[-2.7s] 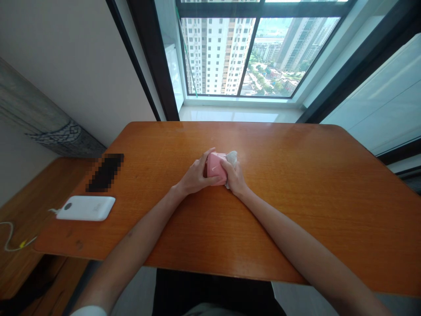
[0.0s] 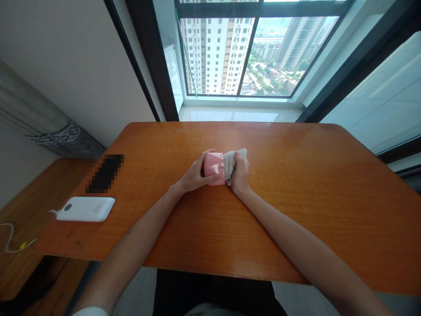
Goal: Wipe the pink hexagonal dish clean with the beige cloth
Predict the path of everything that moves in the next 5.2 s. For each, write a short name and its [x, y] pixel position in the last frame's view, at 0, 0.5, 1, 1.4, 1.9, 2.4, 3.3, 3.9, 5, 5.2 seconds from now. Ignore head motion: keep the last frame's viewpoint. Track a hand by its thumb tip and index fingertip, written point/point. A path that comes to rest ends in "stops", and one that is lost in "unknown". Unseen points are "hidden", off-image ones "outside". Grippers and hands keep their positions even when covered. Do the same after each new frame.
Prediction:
pink hexagonal dish: [214, 169] [216, 167] [210, 160] stops
beige cloth: [231, 163] [231, 151] [224, 153] [226, 153] [220, 156] [221, 155] [218, 157] [225, 153] [210, 163] [223, 154]
left hand: [220, 179]/[214, 152] [219, 177]/[218, 151] [215, 168]/[209, 148] stops
right hand: [238, 150]/[233, 165] [226, 157]/[221, 157] [220, 161]/[220, 140] [224, 159]/[220, 142] [219, 164]/[217, 144] [219, 164]/[217, 144] [216, 167]/[214, 147] [221, 162]/[222, 142] [210, 174]/[205, 154] [221, 162]/[219, 145]

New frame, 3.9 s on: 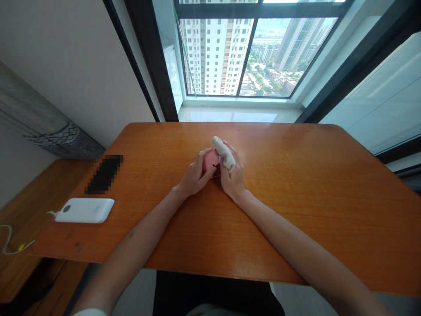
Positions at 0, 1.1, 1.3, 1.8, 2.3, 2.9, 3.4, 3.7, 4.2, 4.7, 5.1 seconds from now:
beige cloth: [224, 154] [210, 163] [222, 155] [229, 152] [228, 152] [210, 163] [229, 151] [224, 155] [234, 149] [231, 150] [225, 152]
right hand: [221, 163]/[222, 143] [209, 175]/[205, 155] [220, 162]/[218, 145] [224, 159]/[222, 143] [223, 159]/[220, 143] [210, 174]/[204, 154] [227, 158]/[223, 142] [221, 164]/[220, 145] [234, 151]/[223, 150] [230, 155]/[227, 140] [223, 160]/[222, 143]

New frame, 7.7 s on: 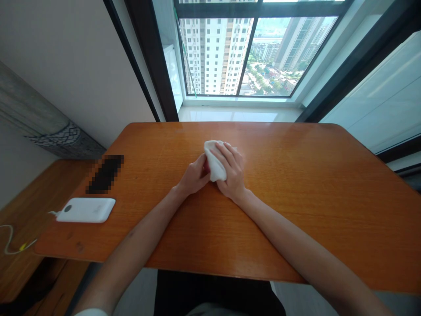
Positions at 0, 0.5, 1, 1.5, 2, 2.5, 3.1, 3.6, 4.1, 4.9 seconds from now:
pink hexagonal dish: [207, 165] hidden hidden hidden [216, 159] [215, 163] [216, 161] [213, 163] [210, 166] [216, 162]
beige cloth: [215, 161] [211, 165] [210, 164] [210, 164] [234, 151] [228, 155] [233, 150] [224, 155] [219, 159] [232, 151]
right hand: [214, 170]/[211, 150] [209, 176]/[205, 155] [209, 175]/[205, 155] [209, 175]/[204, 155] [235, 149]/[228, 162] [225, 162]/[223, 145] [232, 154]/[224, 149] [223, 163]/[218, 147] [219, 167]/[214, 150] [229, 158]/[224, 144]

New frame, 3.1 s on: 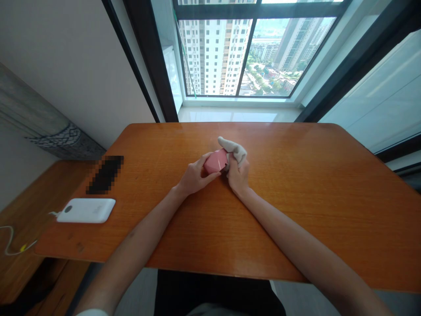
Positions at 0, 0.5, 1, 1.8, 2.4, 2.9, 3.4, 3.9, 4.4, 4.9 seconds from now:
pink hexagonal dish: [216, 162] [213, 164] [209, 166] [215, 162] [204, 168] [207, 167] [211, 165] [214, 163] stops
beige cloth: [232, 150] [223, 156] [218, 159] [231, 151] [213, 164] [215, 161] [221, 157] [230, 151] [231, 151] [234, 150]
left hand: [220, 174]/[214, 154] [218, 174]/[213, 156] [217, 174]/[213, 157] [219, 174]/[214, 155] [215, 173]/[211, 161] [216, 173]/[211, 162] [217, 173]/[212, 159] [219, 174]/[214, 155] stops
right hand: [231, 154]/[223, 150] [222, 163]/[218, 147] [218, 167]/[213, 150] [228, 158]/[223, 144] [214, 171]/[210, 152] [214, 171]/[210, 152] [219, 165]/[216, 148] [229, 156]/[222, 148] [230, 155]/[223, 148] [233, 155]/[224, 148]

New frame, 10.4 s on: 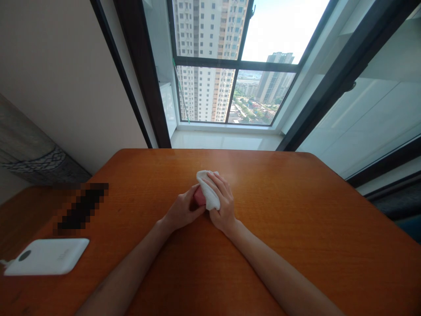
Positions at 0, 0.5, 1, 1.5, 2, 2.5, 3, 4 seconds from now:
beige cloth: [209, 190] [209, 190] [215, 185] [219, 182] [224, 179] [219, 182] [210, 190] [203, 198]
left hand: [206, 205]/[204, 186] [205, 205]/[203, 190] [206, 205]/[204, 188] [207, 205]/[205, 186] [207, 205]/[204, 185] [206, 205]/[204, 186] [204, 205]/[203, 190] [203, 206]/[202, 196]
right hand: [208, 199]/[203, 180] [208, 199]/[203, 180] [214, 191]/[210, 174] [219, 186]/[214, 172] [221, 185]/[217, 170] [216, 189]/[212, 172] [207, 199]/[205, 179] [201, 211]/[196, 187]

